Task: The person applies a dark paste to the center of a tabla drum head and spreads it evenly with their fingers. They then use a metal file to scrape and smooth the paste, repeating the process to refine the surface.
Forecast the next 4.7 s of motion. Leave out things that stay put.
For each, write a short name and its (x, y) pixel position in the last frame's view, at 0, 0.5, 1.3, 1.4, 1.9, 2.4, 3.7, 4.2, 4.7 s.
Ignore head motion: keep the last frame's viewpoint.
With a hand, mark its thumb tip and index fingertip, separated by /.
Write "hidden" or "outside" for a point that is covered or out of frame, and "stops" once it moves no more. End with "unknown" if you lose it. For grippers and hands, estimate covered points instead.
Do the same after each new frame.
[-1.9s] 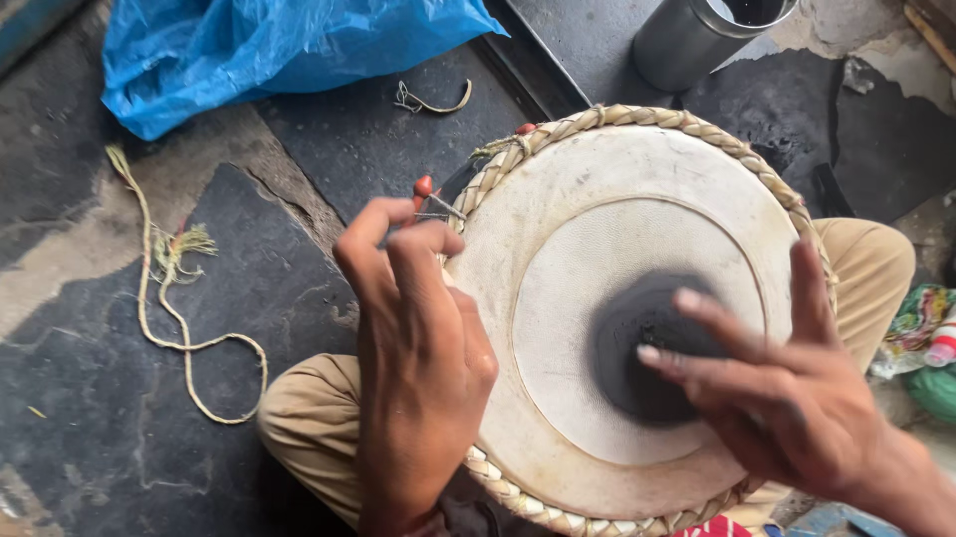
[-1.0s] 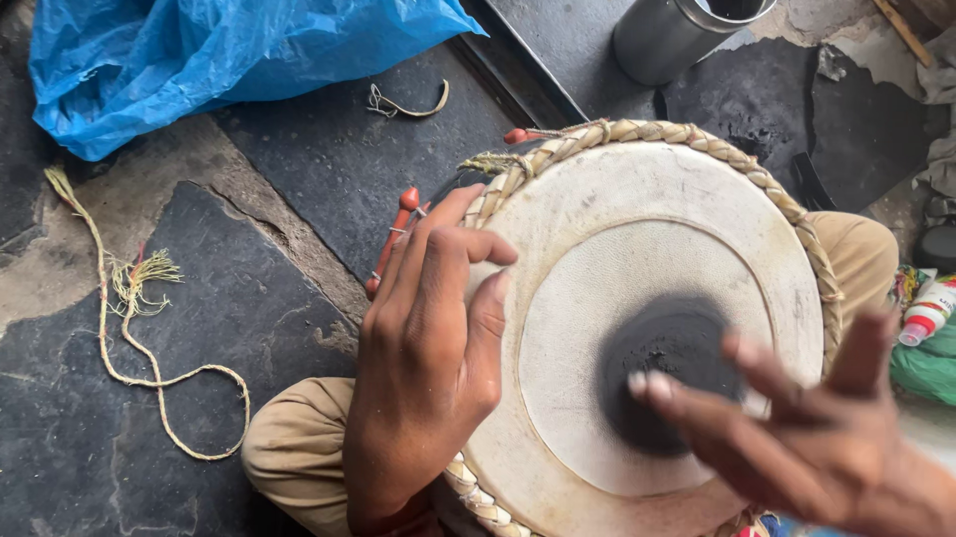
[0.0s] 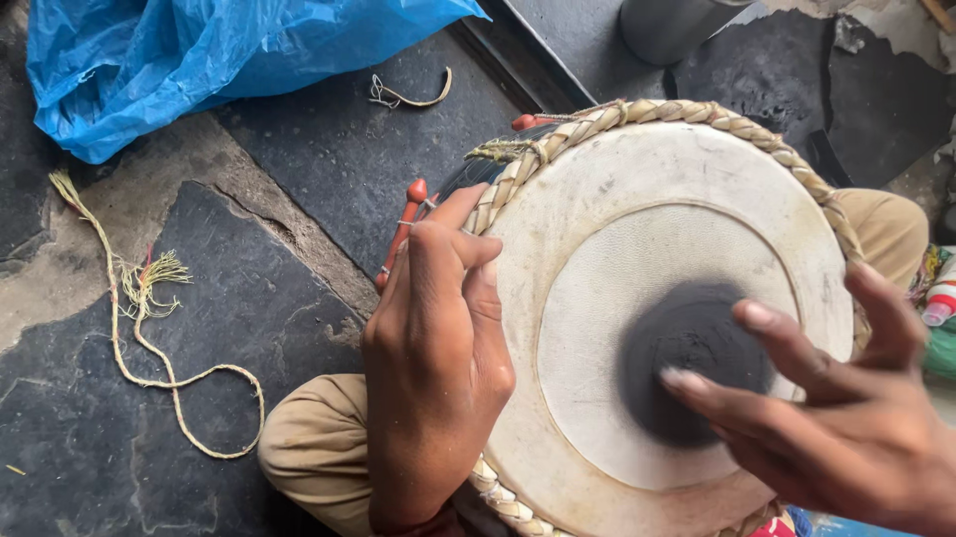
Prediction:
tabla drum with braided rim: (665, 324) (664, 325) (653, 331) (652, 335) (648, 333) (650, 330) (645, 325) (645, 320) (641, 316)
left hand: (485, 260)/(476, 243) (473, 272)/(465, 248) (443, 288)/(451, 282) (451, 290)/(452, 291) (438, 310)/(454, 294) (430, 304)/(444, 310) (425, 309)/(440, 318) (423, 312)/(436, 320) (396, 328)/(413, 335)
right hand: (747, 401)/(704, 374) (750, 431)/(724, 395) (769, 393)/(724, 334) (750, 427)/(732, 378) (747, 383)/(718, 330) (721, 396)/(682, 348) (735, 387)/(693, 337) (684, 436)/(664, 397) (838, 370)/(901, 333)

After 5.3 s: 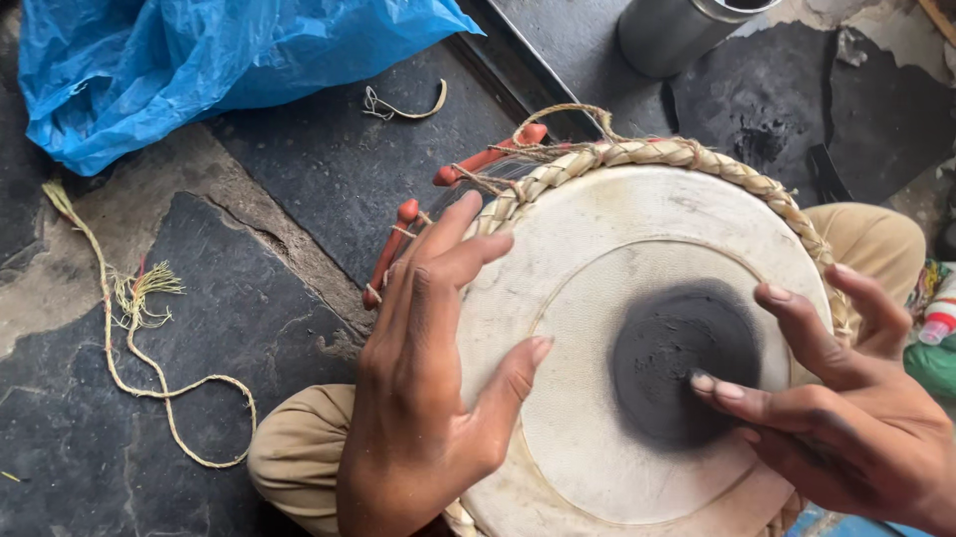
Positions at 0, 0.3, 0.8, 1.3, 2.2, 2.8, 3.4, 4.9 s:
tabla drum with braided rim: (645, 355) (631, 354) (634, 354) (632, 354) (636, 364) (633, 376) (635, 363) (622, 371)
left hand: (532, 361)/(482, 259) (530, 344)/(486, 290) (521, 345)/(476, 305) (521, 346)/(471, 319) (393, 383)/(375, 349) (506, 371)/(474, 276) (510, 357)/(471, 279) (505, 361)/(468, 321)
right hand: (735, 425)/(715, 383) (742, 381)/(675, 350) (698, 444)/(675, 417) (703, 446)/(710, 412) (802, 330)/(816, 284) (681, 382)/(661, 349) (666, 405)/(626, 365) (686, 374)/(657, 324)

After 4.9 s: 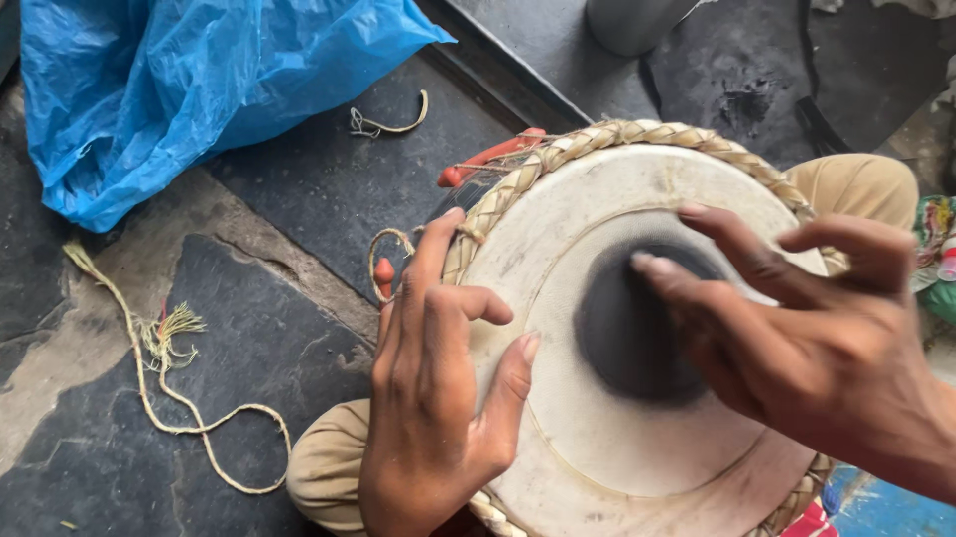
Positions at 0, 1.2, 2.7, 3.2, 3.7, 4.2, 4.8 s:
tabla drum with braided rim: (645, 334) (656, 347) (659, 341) (655, 338) (655, 332) (654, 320) (656, 311)
right hand: (710, 334)/(674, 289) (680, 392)/(644, 365) (736, 411)/(720, 384) (711, 349)/(672, 329) (776, 405)/(747, 387) (787, 325)/(723, 299) (748, 391)/(729, 385)

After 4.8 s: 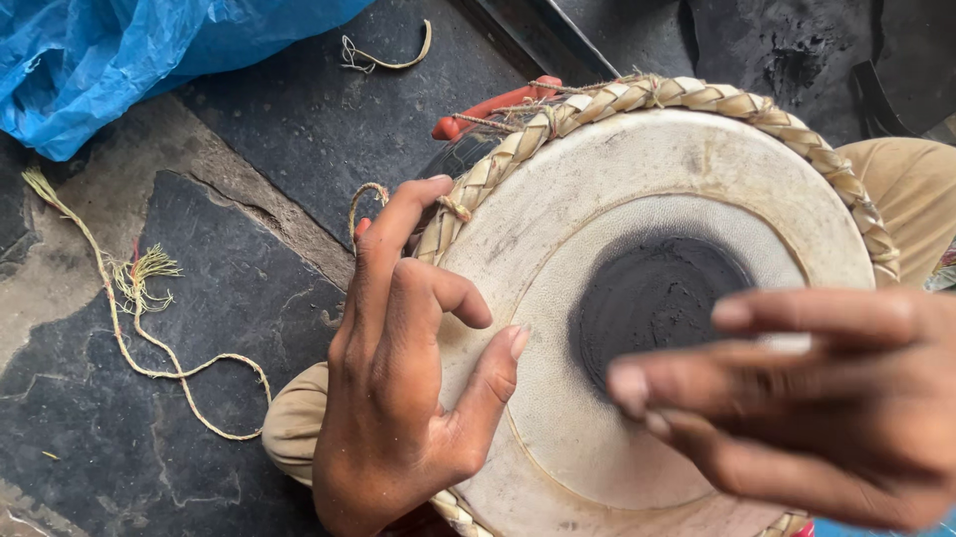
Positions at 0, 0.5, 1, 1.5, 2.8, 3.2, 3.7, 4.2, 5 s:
tabla drum with braided rim: (654, 321) (654, 327) (654, 317) (648, 316) (643, 324) (648, 321) (645, 328) (642, 324) (627, 321)
left hand: (514, 337)/(461, 302) (526, 328)/(474, 290) (423, 220)/(286, 116) (527, 338)/(491, 202) (522, 348)/(490, 292) (522, 329)/(485, 284) (520, 330)/(479, 287) (517, 340)/(481, 297) (475, 342)/(439, 306)
right hand: (745, 410)/(724, 402) (768, 420)/(757, 406) (763, 432)/(763, 408) (738, 420)/(690, 380) (767, 390)/(730, 340) (727, 379)/(684, 355) (734, 426)/(697, 386) (787, 351)/(766, 290) (913, 327)/outside

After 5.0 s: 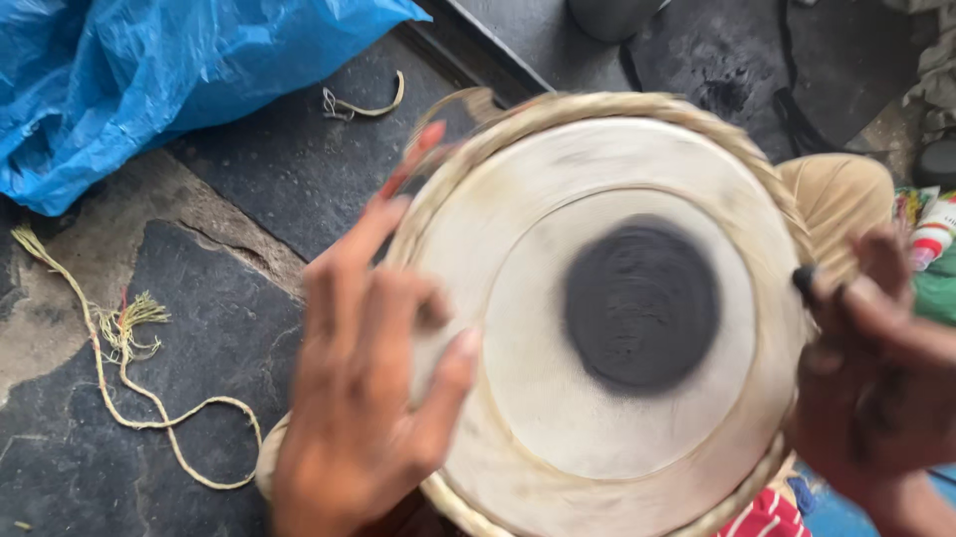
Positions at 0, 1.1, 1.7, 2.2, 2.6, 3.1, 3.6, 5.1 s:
tabla drum with braided rim: (600, 319) (607, 321) (603, 284) (592, 294) (592, 298) (589, 302) (600, 293) (610, 310)
left hand: (461, 344)/(426, 312) (481, 313)/(427, 277) (487, 282)/(432, 183) (502, 295)/(435, 221) (506, 292)/(432, 216) (508, 297)/(453, 239) (487, 294)/(445, 242) (480, 287)/(438, 285)
right hand: (852, 306)/(884, 262) (696, 327)/(673, 281) (690, 435)/(660, 398) (677, 391)/(630, 325) (656, 447)/(641, 396) (719, 355)/(667, 309) (628, 398)/(598, 385) (634, 429)/(600, 389)

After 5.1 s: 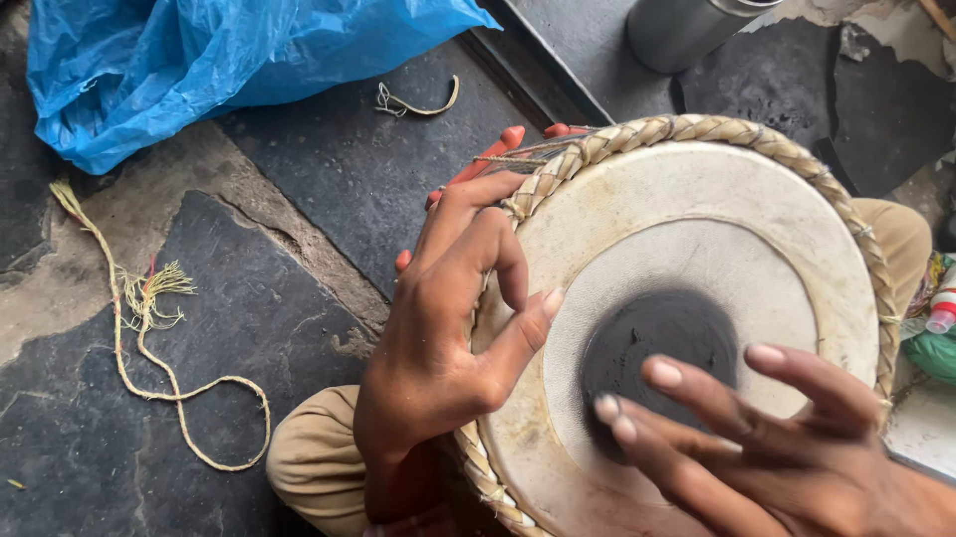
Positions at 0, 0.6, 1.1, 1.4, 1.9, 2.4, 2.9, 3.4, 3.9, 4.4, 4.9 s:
tabla drum with braided rim: (681, 340) (673, 341) (676, 350) (679, 354) (719, 398) (762, 452) (664, 350) (743, 388) (741, 385) (737, 380) (726, 375)
left hand: (546, 300)/(508, 294) (554, 302)/(518, 294) (549, 308)/(512, 306) (548, 304)/(519, 288) (546, 314)/(517, 319) (564, 380)/(531, 395) (399, 410)/(367, 418) (604, 369)/(550, 276) (588, 348)/(540, 295) (589, 351)/(544, 313) (586, 352)/(543, 333)
right hand: (673, 459)/(644, 415) (675, 473)/(657, 459) (733, 402)/(712, 359) (786, 455)/(804, 404) (788, 515)/(769, 475) (839, 503)/(889, 459) (870, 242)/(905, 190) (796, 462)/(754, 417) (750, 452)/(710, 416) (815, 486)/(794, 454) (759, 465)/(722, 425)

